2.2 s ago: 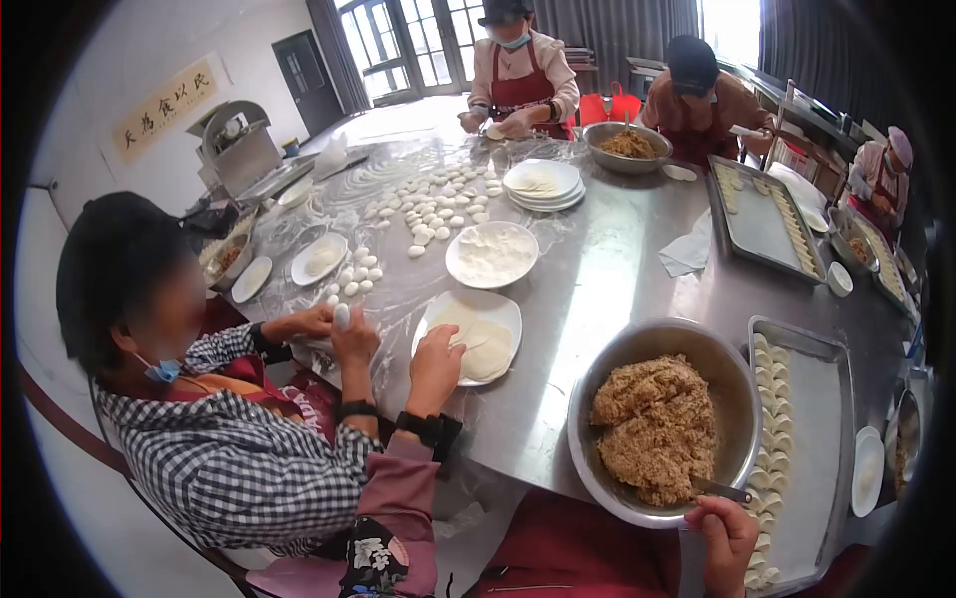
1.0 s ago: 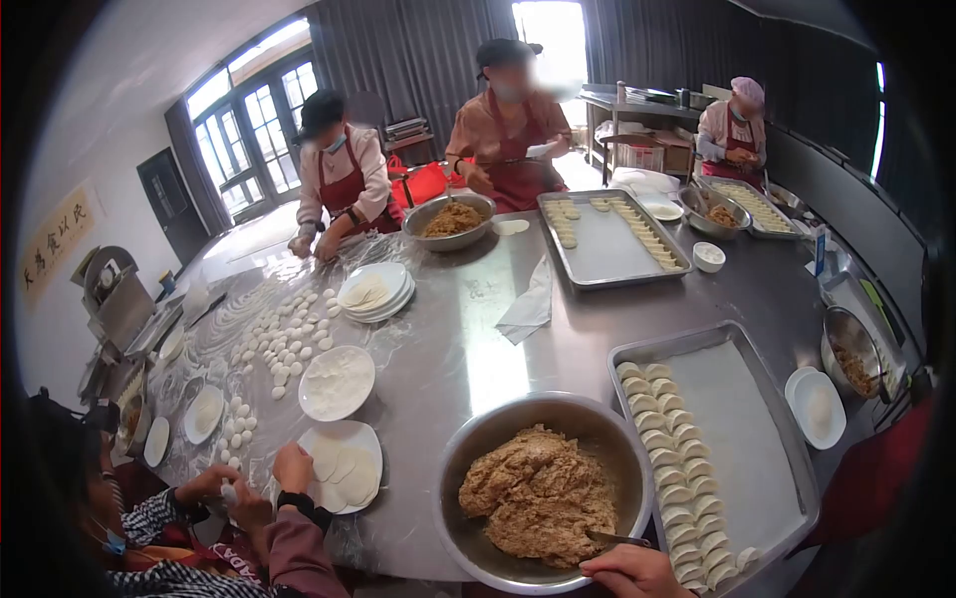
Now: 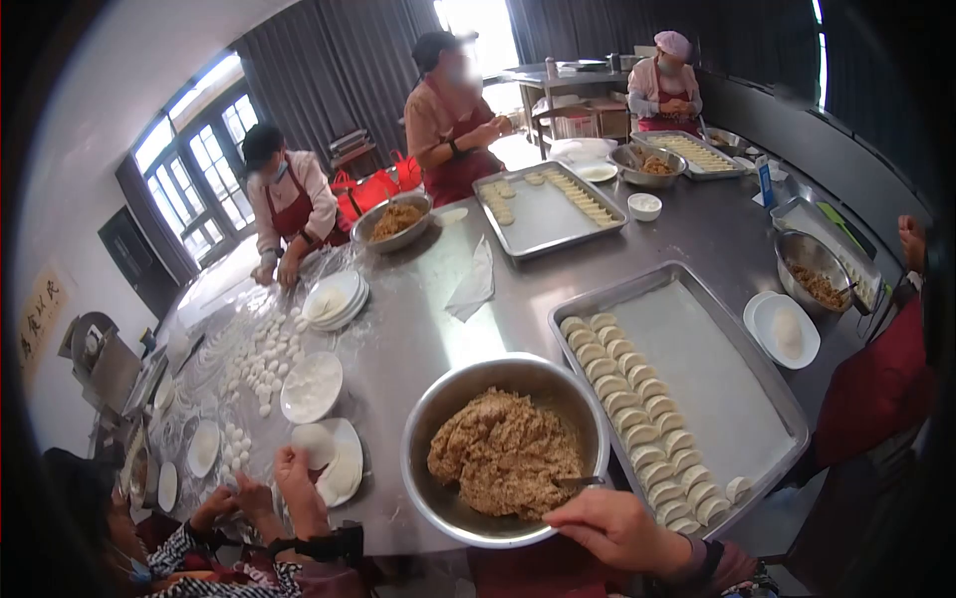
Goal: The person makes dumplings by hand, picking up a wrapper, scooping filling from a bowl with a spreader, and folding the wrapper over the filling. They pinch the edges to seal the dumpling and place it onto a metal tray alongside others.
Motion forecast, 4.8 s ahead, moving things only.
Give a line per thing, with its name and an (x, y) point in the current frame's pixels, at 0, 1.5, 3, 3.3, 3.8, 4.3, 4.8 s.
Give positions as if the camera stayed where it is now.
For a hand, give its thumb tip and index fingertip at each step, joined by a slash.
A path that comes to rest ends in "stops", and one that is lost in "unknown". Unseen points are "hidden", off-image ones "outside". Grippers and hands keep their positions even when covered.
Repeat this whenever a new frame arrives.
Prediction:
round dumpling wrapper: (312, 444) (406, 527) (449, 515) (460, 506) (473, 503) (421, 500) (420, 509)
flat metal filling spreader: (580, 481) (568, 483) (573, 457) (573, 450) (507, 527) (539, 494) (568, 459)
left hand: (302, 449)/(301, 444) (397, 536)/(397, 513) (420, 525)/(437, 500) (425, 513)/(449, 490) (417, 510)/(470, 480) (376, 512)/(408, 483) (376, 520)/(405, 492)
right hand: (564, 531)/(553, 518) (576, 499)/(574, 476) (589, 453)/(578, 450) (608, 440)/(591, 439) (551, 569)/(525, 559) (592, 499)/(578, 490) (586, 466)/(580, 459)

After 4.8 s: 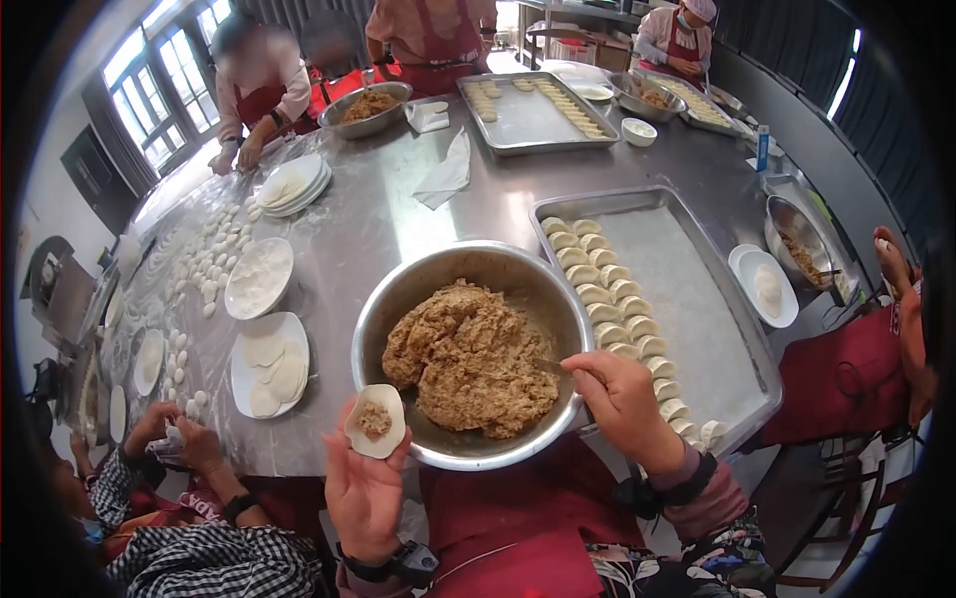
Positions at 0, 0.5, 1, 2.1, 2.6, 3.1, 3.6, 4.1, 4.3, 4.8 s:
round dumpling wrapper: (375, 420) (403, 428) (428, 426) (426, 437) (437, 444) (420, 459) (457, 450) (497, 451) (496, 452) (498, 461)
flat metal filling spreader: (556, 366) (545, 381) (470, 461) (485, 435) (510, 416) (556, 387) (572, 399) stops
left hand: (321, 434)/(357, 398) (355, 441)/(385, 404) (360, 437)/(417, 399) (369, 438)/(417, 408) (372, 440)/(431, 414) (368, 455)/(417, 422) (393, 445)/(448, 410) (451, 447)/(491, 415) (490, 475)/(491, 426) (510, 484)/(495, 436)
right hand: (579, 377)/(571, 367) (579, 380)/(565, 375) (528, 510)/(498, 502) (551, 402)/(529, 403) (573, 379)/(552, 383) (601, 377)/(594, 380) (601, 420)/(605, 386) (523, 470)/(522, 469) (514, 463)/(522, 455) (512, 467)/(518, 454)

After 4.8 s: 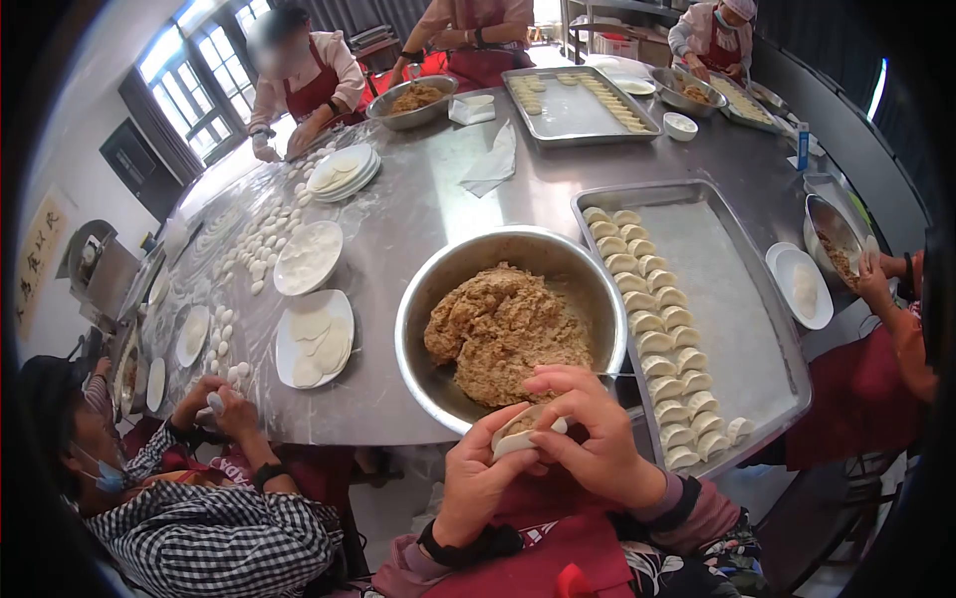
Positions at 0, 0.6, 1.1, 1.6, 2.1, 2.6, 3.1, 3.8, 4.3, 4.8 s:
round dumpling wrapper: (524, 431) (515, 438) (498, 442) (522, 454) (537, 461) (481, 433) (486, 431) (513, 432) (521, 443) (519, 444)
flat metal filling spreader: (612, 375) (612, 375) (612, 375) (612, 375) (612, 375) (612, 375) (571, 370) (601, 420) (589, 423) (589, 419)
left hand: (534, 455)/(524, 408) (520, 461)/(499, 408) (505, 471)/(481, 404) (531, 476)/(522, 413) (546, 481)/(533, 423) (493, 460)/(472, 404) (501, 453)/(481, 399) (523, 454)/(503, 401) (524, 467)/(520, 416) (522, 465)/(512, 416)
right hand: (536, 436)/(543, 422) (569, 442)/(570, 422) (623, 390)/(634, 356) (554, 448)/(541, 438) (550, 442)/(545, 431) (641, 390)/(637, 360) (592, 380)/(588, 375) (661, 384)/(650, 387) (639, 390)/(630, 394) (634, 396)/(624, 394)

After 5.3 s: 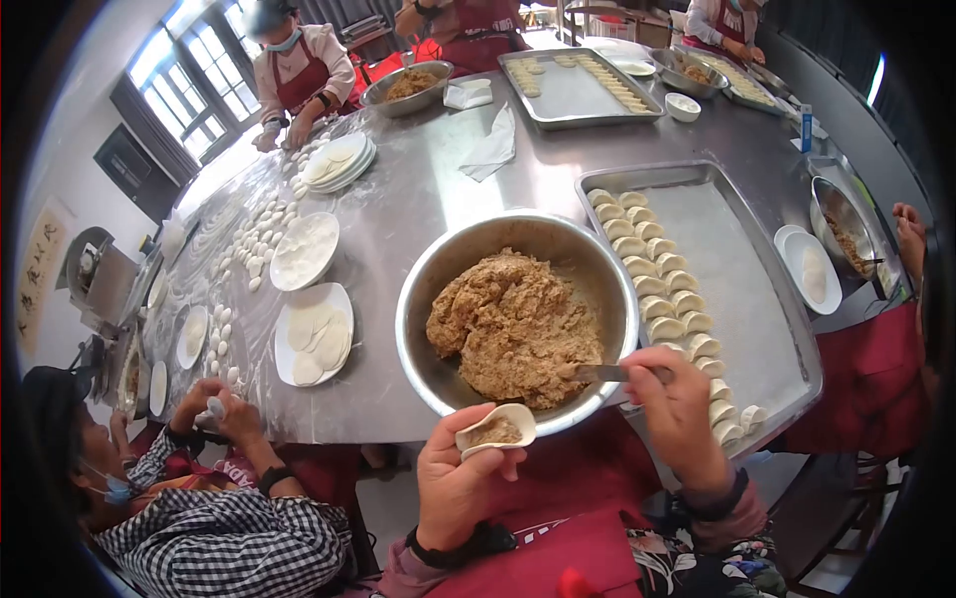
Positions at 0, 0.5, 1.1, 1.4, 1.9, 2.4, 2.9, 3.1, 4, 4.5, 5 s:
round dumpling wrapper: (496, 431) (502, 431) (508, 428) (513, 433) (512, 437) (511, 438) (521, 442) (518, 440) (528, 435) stops
left hand: (497, 452)/(485, 406) (493, 448)/(492, 413) (507, 443)/(495, 405) (517, 446)/(508, 412) (518, 444)/(515, 419) (510, 445)/(505, 407) (530, 456)/(519, 412) (518, 451)/(510, 407) (518, 445)/(509, 400) (533, 449)/(532, 408) (522, 437)/(520, 400)
right hand: (635, 368)/(628, 365) (587, 448)/(595, 421) (530, 445)/(543, 424) (535, 445)/(543, 435) (538, 443)/(540, 433) (541, 449)/(542, 434) (545, 437)/(549, 426) (545, 446)/(547, 436) (542, 439)/(549, 428) (538, 440)/(547, 432) (538, 442)/(544, 435)

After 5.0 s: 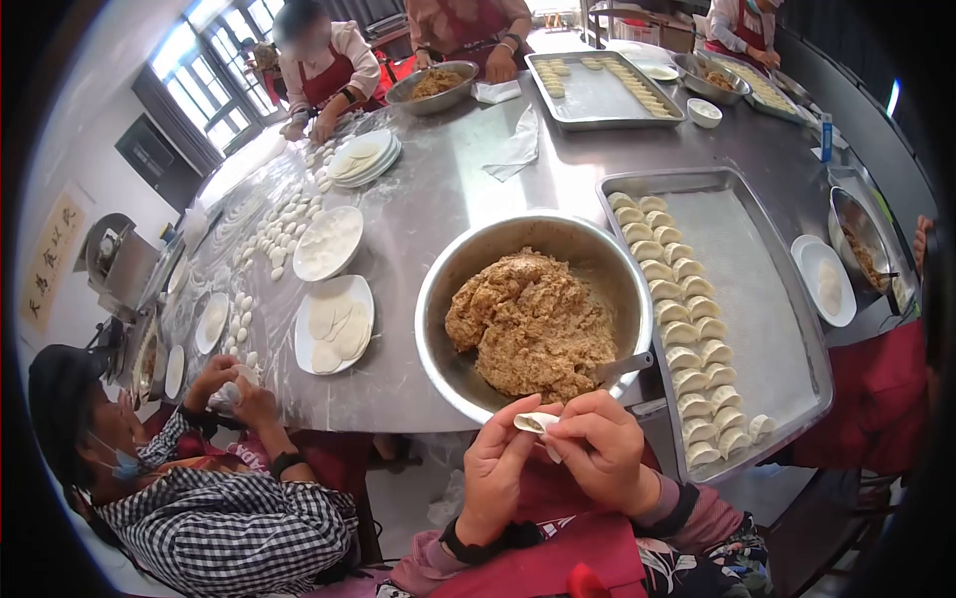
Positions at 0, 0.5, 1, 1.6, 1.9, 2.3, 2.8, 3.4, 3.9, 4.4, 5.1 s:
round dumpling wrapper: (539, 428) (542, 432) (545, 432) (546, 433) (548, 432) (546, 438) (555, 441) (562, 445) (511, 416) (495, 425) (568, 467)
left hand: (532, 432)/(532, 395) (540, 440)/(536, 404) (540, 437)/(540, 400) (546, 443)/(535, 393) (543, 443)/(535, 399) (541, 440)/(539, 401) (545, 445)/(523, 390) (557, 445)/(540, 392) (501, 422)/(487, 373) (484, 430)/(479, 385) (558, 454)/(552, 414)
right hand: (547, 436)/(554, 429) (552, 433)/(555, 420) (548, 430)/(555, 423) (548, 430)/(552, 419) (548, 431)/(552, 420) (547, 430)/(550, 422) (548, 443)/(540, 414) (555, 440)/(546, 426) (553, 366)/(552, 337) (568, 382)/(550, 364) (545, 466)/(525, 447)

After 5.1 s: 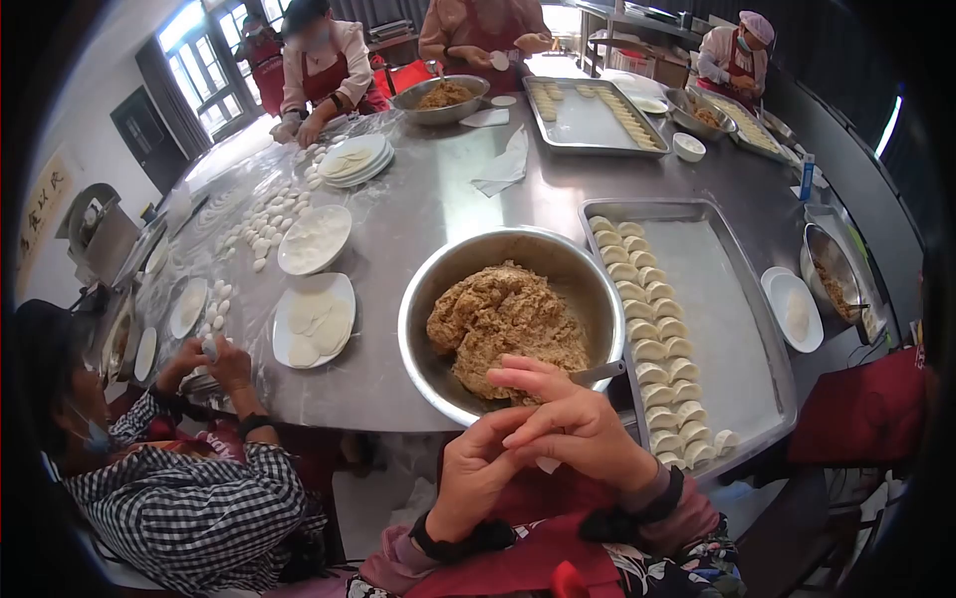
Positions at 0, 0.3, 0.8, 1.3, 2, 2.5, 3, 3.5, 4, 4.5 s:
round dumpling wrapper: (545, 460) (540, 440) (522, 437) (531, 435) (534, 430) (521, 446) (523, 445) (525, 444) (528, 444) (556, 430)
left hand: (536, 449)/(531, 412) (534, 446)/(526, 420) (538, 452)/(520, 408) (507, 442)/(526, 397) (482, 428)/(531, 397) (496, 419)/(550, 406) (503, 418)/(551, 415) (512, 423)/(551, 419) (509, 419)/(557, 418) (495, 408)/(556, 397)
right hand: (524, 459)/(507, 438) (526, 460)/(508, 430) (532, 436)/(522, 422) (539, 423)/(526, 411) (542, 422)/(534, 393) (533, 443)/(523, 430) (523, 459)/(517, 448) (520, 462)/(519, 455) (533, 456)/(529, 447) (552, 430)/(540, 410)

